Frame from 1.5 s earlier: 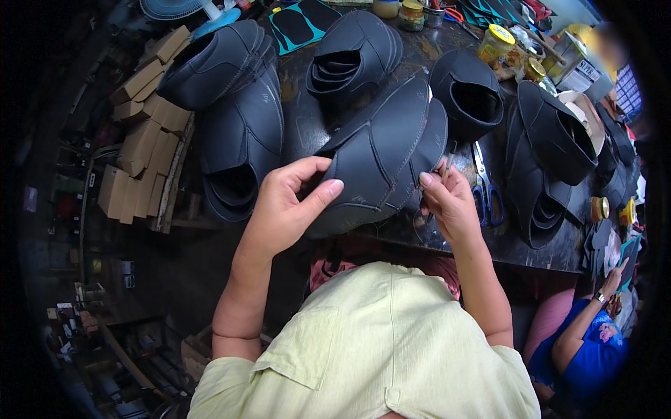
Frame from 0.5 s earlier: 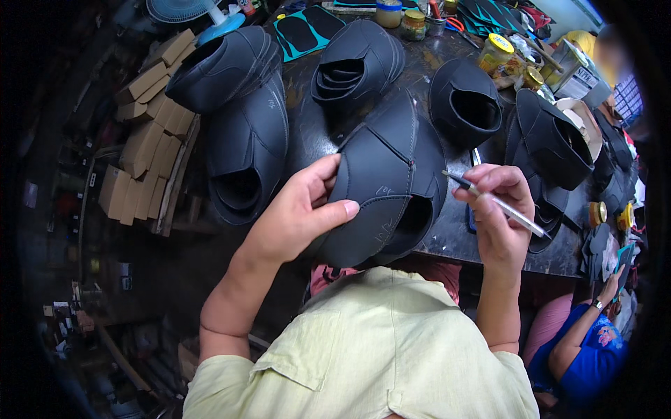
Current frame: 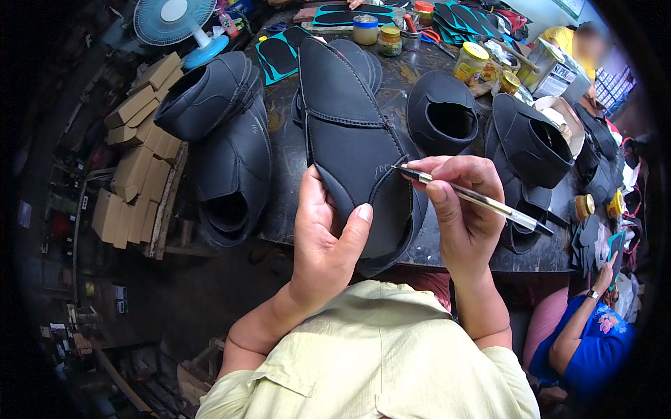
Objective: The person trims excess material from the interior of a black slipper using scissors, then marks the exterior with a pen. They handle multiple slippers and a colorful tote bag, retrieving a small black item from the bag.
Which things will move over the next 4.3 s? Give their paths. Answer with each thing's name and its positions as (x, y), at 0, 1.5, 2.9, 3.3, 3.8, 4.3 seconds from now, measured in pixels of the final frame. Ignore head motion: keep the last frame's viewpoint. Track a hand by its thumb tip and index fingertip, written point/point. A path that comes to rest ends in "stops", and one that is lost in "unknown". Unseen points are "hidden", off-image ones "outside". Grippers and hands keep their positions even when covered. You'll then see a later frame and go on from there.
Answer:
clear pen with black ends: (474, 199) (467, 196) (481, 168) (479, 185) (473, 184) (472, 186)
left hand: (367, 208)/(349, 155) (365, 207)/(347, 155) (378, 188)/(374, 161) (378, 194)/(374, 178) stops
right hand: (426, 187)/(437, 170) (411, 179)/(420, 167) (446, 156)/(447, 149) (403, 164)/(416, 156) (401, 163)/(414, 159) (399, 166)/(409, 161)

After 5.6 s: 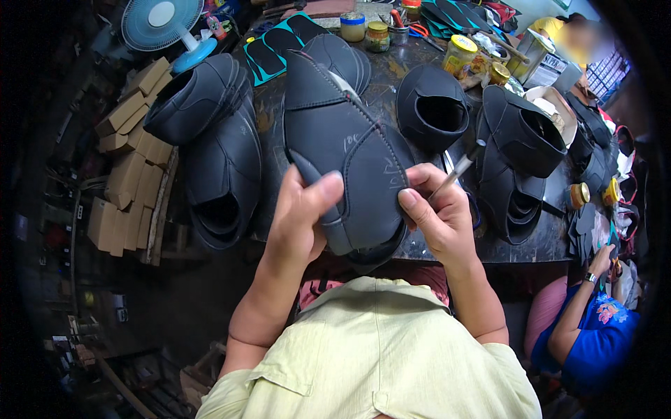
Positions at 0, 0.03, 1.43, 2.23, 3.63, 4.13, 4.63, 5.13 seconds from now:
black slipper upper with pen markings: (344, 157) (346, 155) (317, 198) hidden (321, 195) stops
clear pen with black ends: (458, 171) (462, 169) (421, 189) (423, 183) (422, 184) (423, 183) (427, 189) (431, 182)
left hand: (332, 181)/(349, 150) (341, 190)/(354, 154) (309, 224)/(327, 196) unknown
right hand: (399, 196)/(393, 181) (399, 195)/(395, 181) (355, 220)/(364, 203) (357, 216)/(367, 201) (355, 211)/(365, 197) (354, 216)/(366, 200) (358, 208)/(369, 199) (363, 204)/(372, 197)

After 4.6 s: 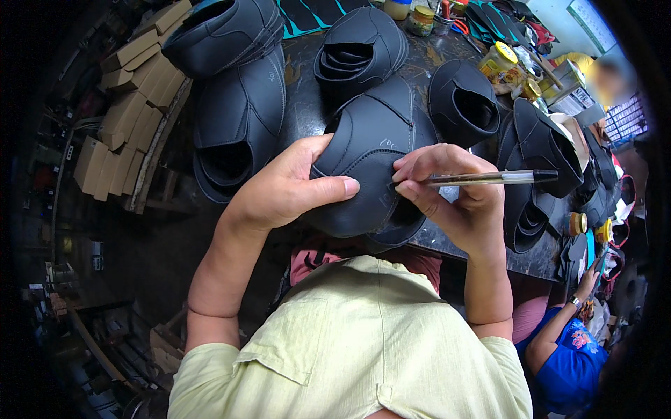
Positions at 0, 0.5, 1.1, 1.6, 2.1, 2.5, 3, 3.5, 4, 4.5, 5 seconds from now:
black slipper upper with pen markings: (365, 157) (366, 157) (366, 158) (364, 158) (363, 157) (398, 191) (392, 162) (383, 157) (405, 147) (423, 163) (449, 165)
clear pen with black ends: (475, 179) (479, 174) (481, 172) (493, 158) (477, 155) (498, 156) (494, 158) (485, 165) (424, 229) (501, 218) (523, 207)
left hand: (362, 190)/(375, 156) (362, 184)/(380, 159) (361, 185)/(379, 158) (357, 184)/(375, 154) (343, 211)/(356, 168) (365, 276)/(372, 247) (353, 235)/(355, 216) (355, 229)/(364, 205) (369, 164)/(367, 136) (357, 165)/(361, 150) (392, 161)/(407, 151)
right hand: (400, 182)/(415, 175) (405, 179)/(418, 174) (404, 182)/(419, 175) (441, 170)/(450, 157) (462, 155)/(454, 141) (482, 156)/(474, 157) (477, 157)/(471, 160) (470, 168)/(459, 162) (411, 246)/(422, 203) (472, 234)/(478, 219) (501, 216)/(506, 202)

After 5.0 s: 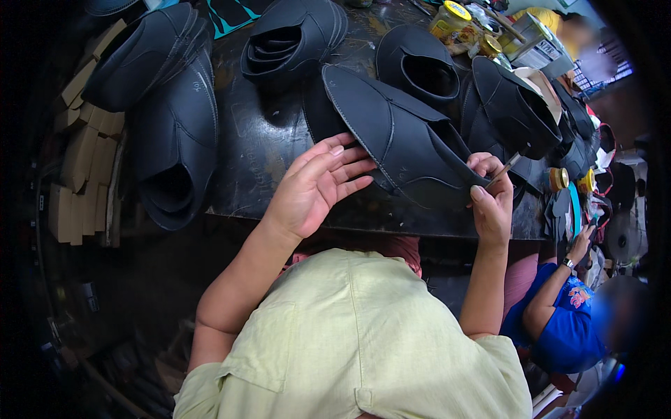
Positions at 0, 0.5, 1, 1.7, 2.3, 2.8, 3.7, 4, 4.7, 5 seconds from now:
black slipper upper with pen markings: (404, 141) (398, 149) (387, 145) (325, 141) (306, 138) (303, 152) (297, 145) (301, 137) (299, 140) (316, 128)
clear pen with black ends: (497, 176) (512, 205) (515, 182) (513, 129) (499, 197) (483, 181) (476, 167) (480, 153) (466, 161) (536, 169)
left hand: (338, 149)/(355, 134) (347, 146)/(357, 123) (337, 149)/(353, 126) (327, 151)/(364, 131) (336, 156)/(362, 128) (346, 168)/(363, 139) (347, 161)/(366, 138) (333, 150)/(364, 129) (334, 157)/(369, 138) (332, 161)/(370, 140)
right hand: (473, 189)/(476, 172) (495, 219)/(494, 209) (492, 199)/(488, 189) (501, 107)/(469, 96) (431, 181)/(451, 170) (403, 161)/(420, 163) (398, 159)/(412, 161) (404, 149)/(419, 150) (379, 157)/(401, 160) (513, 143)/(489, 126)

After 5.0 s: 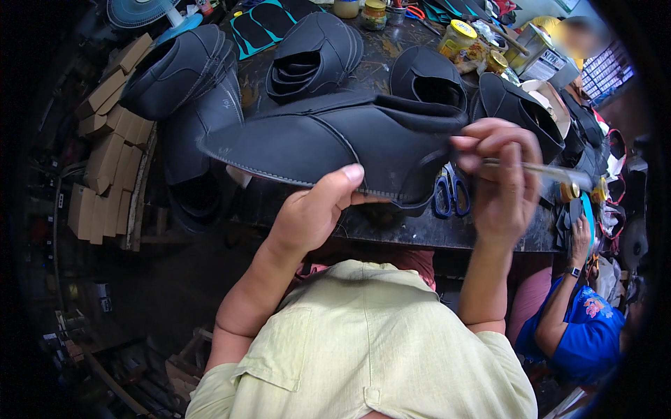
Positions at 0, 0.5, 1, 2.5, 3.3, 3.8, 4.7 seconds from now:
black slipper upper with pen markings: (335, 145) (421, 181) (385, 159) (370, 152) stops
clear pen with black ends: (529, 170) (512, 261) (428, 230) (464, 139) hidden hidden (428, 155)
left hand: (349, 171)/(383, 154) (371, 171)/(384, 152) (317, 159)/(304, 130) (317, 166)/(303, 140) (337, 168)/(320, 140) (340, 168)/(326, 140) (309, 165)/(303, 142)
right hand: (506, 147)/(484, 134) (471, 240)/(489, 217) (432, 225)/(433, 211) (453, 151)/(450, 149) (435, 156)/(447, 143) (445, 156)/(454, 141) (421, 152)/(434, 136)

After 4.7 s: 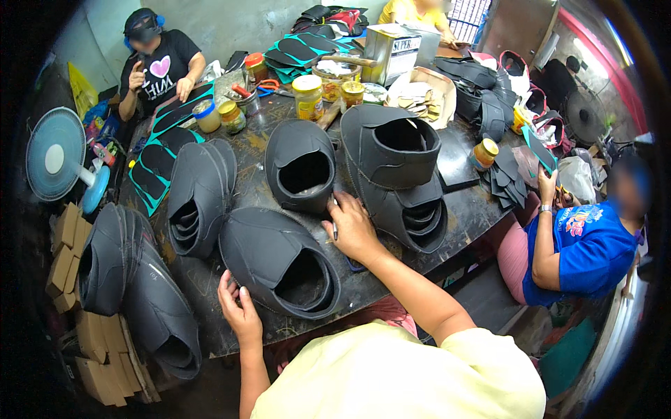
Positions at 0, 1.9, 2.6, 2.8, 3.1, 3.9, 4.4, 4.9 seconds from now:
black slipper upper with pen markings: (278, 260) (278, 260) (278, 260) (282, 257) (293, 253) (307, 254) (285, 266) (259, 276)
black slipper upper: (288, 269) (288, 269) (288, 269) (288, 266) (288, 263) (296, 262) (294, 274) (273, 287)
black slipper upper: (301, 164) (277, 136) (286, 155) stops
left hand: (242, 289)/(227, 272) (253, 286)/(231, 270) (254, 285)/(233, 269) (252, 285)/(230, 268) (247, 285)/(226, 268) (239, 265)/(235, 240) (228, 284)/(207, 269) (235, 290)/(213, 275)
right hand: (326, 223)/(330, 202) (305, 185)/(307, 170) (328, 285)/(311, 253) (334, 321)/(316, 296) (345, 309)/(337, 289) (360, 308)/(354, 277) (324, 333)/(318, 313) (297, 254)/(291, 234)

